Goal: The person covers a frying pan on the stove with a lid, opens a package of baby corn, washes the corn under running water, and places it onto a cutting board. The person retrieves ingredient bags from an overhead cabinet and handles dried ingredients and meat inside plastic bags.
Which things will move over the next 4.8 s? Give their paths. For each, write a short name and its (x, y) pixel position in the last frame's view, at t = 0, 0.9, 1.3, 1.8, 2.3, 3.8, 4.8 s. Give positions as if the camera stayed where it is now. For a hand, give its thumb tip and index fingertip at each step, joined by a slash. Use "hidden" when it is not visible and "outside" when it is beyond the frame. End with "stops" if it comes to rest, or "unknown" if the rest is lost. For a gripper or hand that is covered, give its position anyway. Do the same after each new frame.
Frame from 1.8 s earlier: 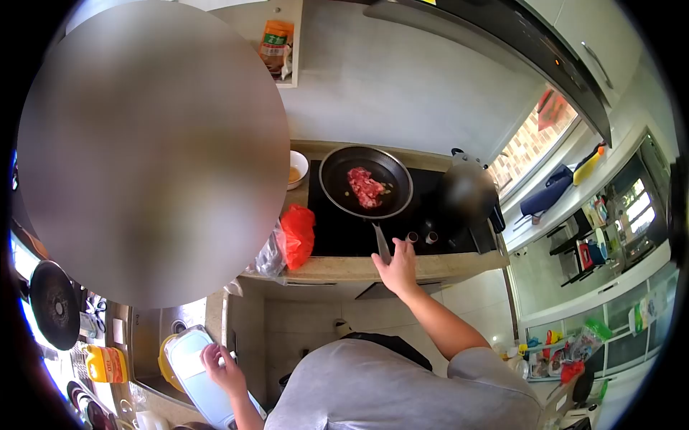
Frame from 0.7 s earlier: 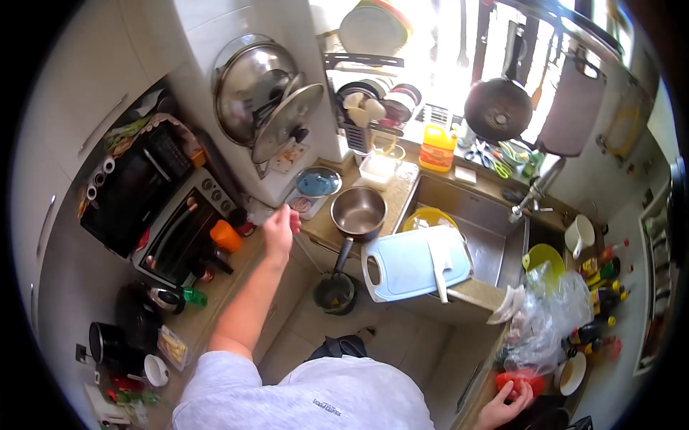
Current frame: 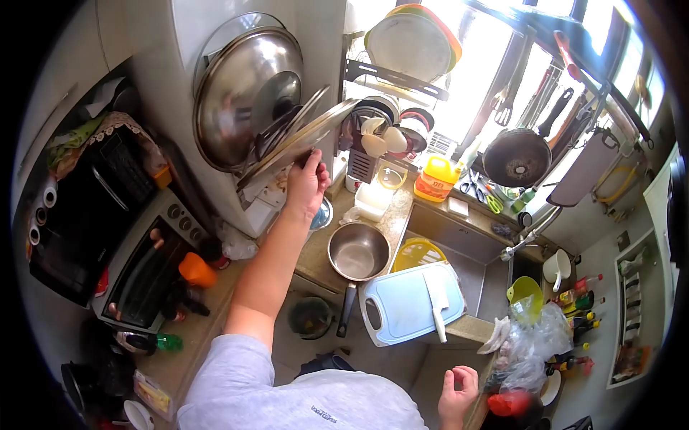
glass pan lid with black knob: (299, 144) (367, 173) (456, 284) outside outside outside outside
red plastic bag: (509, 403) (509, 403) (509, 403) (509, 403) (509, 403) (509, 401) (478, 396)
left hand: (318, 151)/(316, 157) (388, 177)/(382, 182) (469, 294)/(465, 270) outside/(531, 424) outside (445, 404)/(442, 399) (469, 392)/(470, 398)
right hand: (449, 373)/(455, 373) (464, 387)/(467, 387) (468, 380)/(463, 379) outside/(522, 425) unknown

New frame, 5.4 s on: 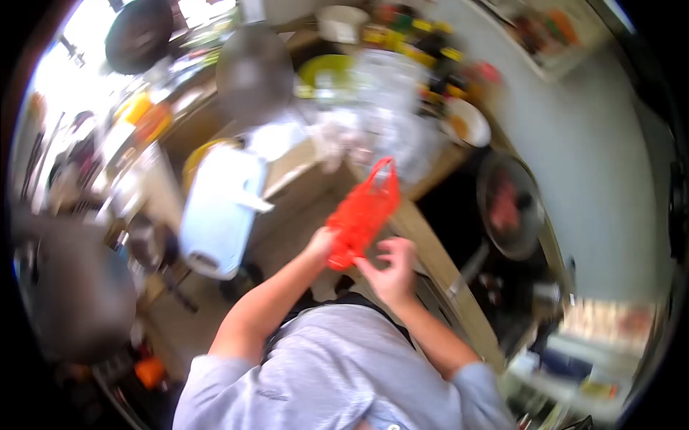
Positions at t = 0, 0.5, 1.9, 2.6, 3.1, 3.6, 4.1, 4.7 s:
red plastic bag: (362, 218) (221, 279) outside outside outside outside hidden hidden
left hand: (344, 225)/(354, 225) (209, 264)/(230, 258) outside outside outside outside outside outside
right hand: (359, 262)/(381, 243) (248, 283)/(239, 275) outside outside outside outside (403, 413)/(407, 402) (328, 385)/(330, 376)

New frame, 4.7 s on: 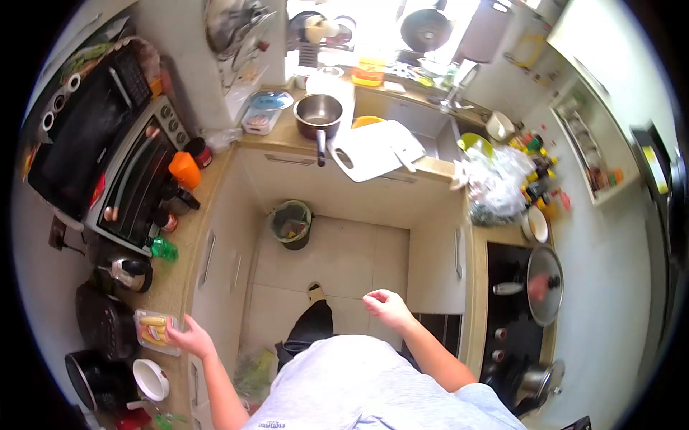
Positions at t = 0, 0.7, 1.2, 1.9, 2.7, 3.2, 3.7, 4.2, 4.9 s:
clear plastic baby corn package: (157, 331) (157, 331) (157, 331) (154, 335) (171, 285) (235, 230) (311, 202) (351, 171) (357, 182)
left hand: (181, 318)/(167, 319) (340, 219)/(345, 206) (186, 346)/(184, 347) (162, 342)/(160, 347) (170, 290)/(157, 292) (244, 233)/(215, 228) (324, 203)/(305, 186) (361, 175)/(346, 161) (361, 187)/(357, 172)
right hand: (363, 299)/(364, 299) (298, 242)/(299, 240) (163, 325)/(161, 311) (153, 326)/(155, 316) (157, 276)/(161, 267) (226, 208)/(239, 202) (320, 182)/(322, 184) (359, 160)/(359, 146) (365, 177)/(372, 176)

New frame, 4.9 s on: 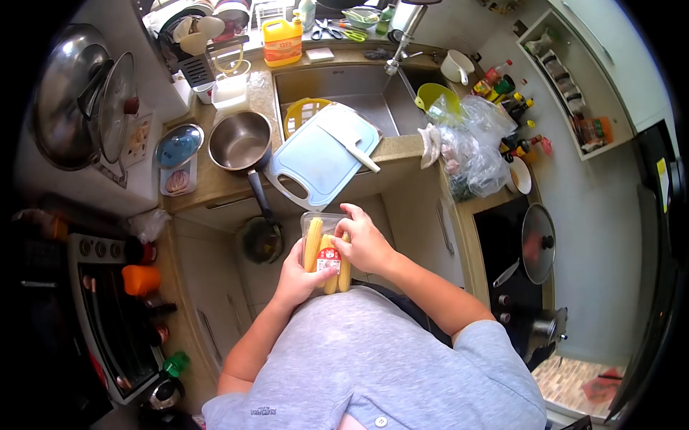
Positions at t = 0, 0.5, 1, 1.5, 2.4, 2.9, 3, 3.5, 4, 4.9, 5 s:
clear plastic baby corn package: (326, 253) (340, 269) (386, 243) (409, 176) (325, 125) (319, 127) (320, 125) (319, 118) (325, 121) (340, 102) (343, 105)
green plastic colander: (437, 101) (437, 101) (437, 101) (437, 101) (437, 101) (441, 101) (440, 95) (402, 100) (370, 104) stops
left hand: (336, 269)/(321, 237) (347, 285)/(338, 252) (386, 259)/(376, 239) (421, 185)/(406, 171) (335, 129)/(319, 126) (330, 131)/(314, 130) (331, 129)/(316, 128) (331, 119)/(318, 119) (339, 125)/(320, 124) (331, 104)/(339, 106) (330, 106)/(336, 108)
right hand: (333, 245)/(341, 239) (342, 258)/(350, 251) (383, 252)/(386, 251) (432, 230)/(431, 230) (404, 118)/(406, 120) (415, 100)/(422, 96) (422, 97)/(427, 94) (398, 101)/(400, 97) (369, 110)/(372, 107) (346, 108)/(346, 104) (349, 113)/(347, 108)

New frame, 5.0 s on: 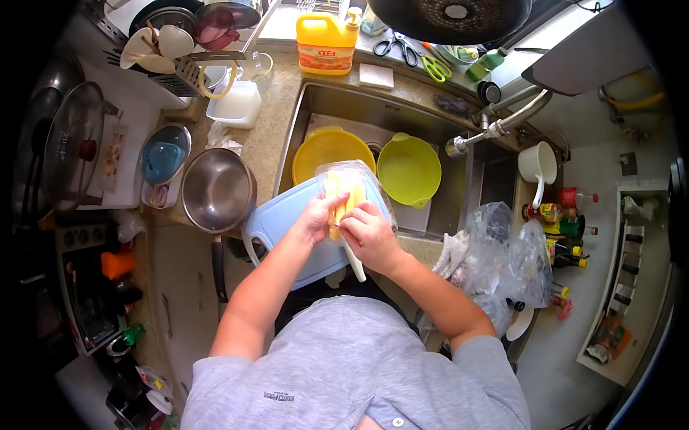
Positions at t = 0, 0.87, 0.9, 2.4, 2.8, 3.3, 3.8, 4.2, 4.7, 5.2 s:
clear plastic baby corn package: (353, 199) (400, 177) (400, 175) (222, 278) (195, 308) (231, 240) hidden hidden hidden hidden
bunch of baby corn: hidden (397, 180) (397, 178) (402, 171) (402, 171) (402, 171) (402, 171) (392, 168) (426, 166) (432, 151)
left hand: (340, 187)/(350, 187) (411, 162)/(403, 173) (413, 162)/(403, 173) (217, 295)/(211, 280) (201, 317)/(198, 319) (238, 267)/(230, 273) (267, 329)/(264, 331) (326, 268)/(322, 266) (431, 144)/(428, 151) (430, 128)/(437, 139)
right hand: (346, 232)/(345, 227) (422, 164)/(412, 163) (426, 163)/(412, 163) (480, 148)/(494, 133) (477, 156)/(495, 139) (492, 183)/(510, 170) (435, 140)/(432, 138) (388, 164)/(399, 159) (431, 152)/(425, 162) (439, 175)/(435, 181)

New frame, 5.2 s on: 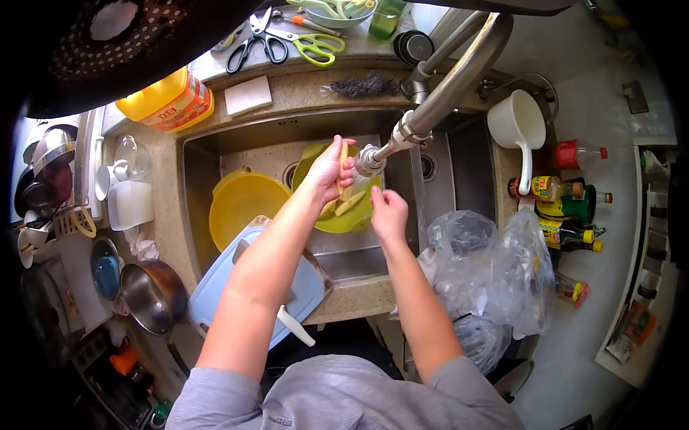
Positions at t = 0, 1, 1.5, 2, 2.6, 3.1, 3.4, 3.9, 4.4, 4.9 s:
bunch of baby corn: (344, 172) (337, 188) (346, 187) (343, 171) (280, 185) (333, 174) (341, 175) (341, 165) (341, 168) (366, 169)
left hand: (335, 136)/(353, 145) (347, 182)/(341, 184) (341, 158)/(357, 175) (354, 152)/(361, 166) (287, 164)/(288, 170) (342, 162)/(341, 158) (342, 162)/(341, 156) (354, 183)/(346, 171) (354, 163)/(353, 151) (378, 156)/(381, 154)
right hand: (373, 191)/(370, 200) (346, 166)/(351, 162) (348, 154)/(342, 156) (351, 171)/(343, 168) (329, 196)/(335, 175) (343, 171)/(348, 159) (365, 163)/(367, 155) (346, 169)/(349, 161) (360, 159)/(353, 152) (397, 167)/(394, 157)

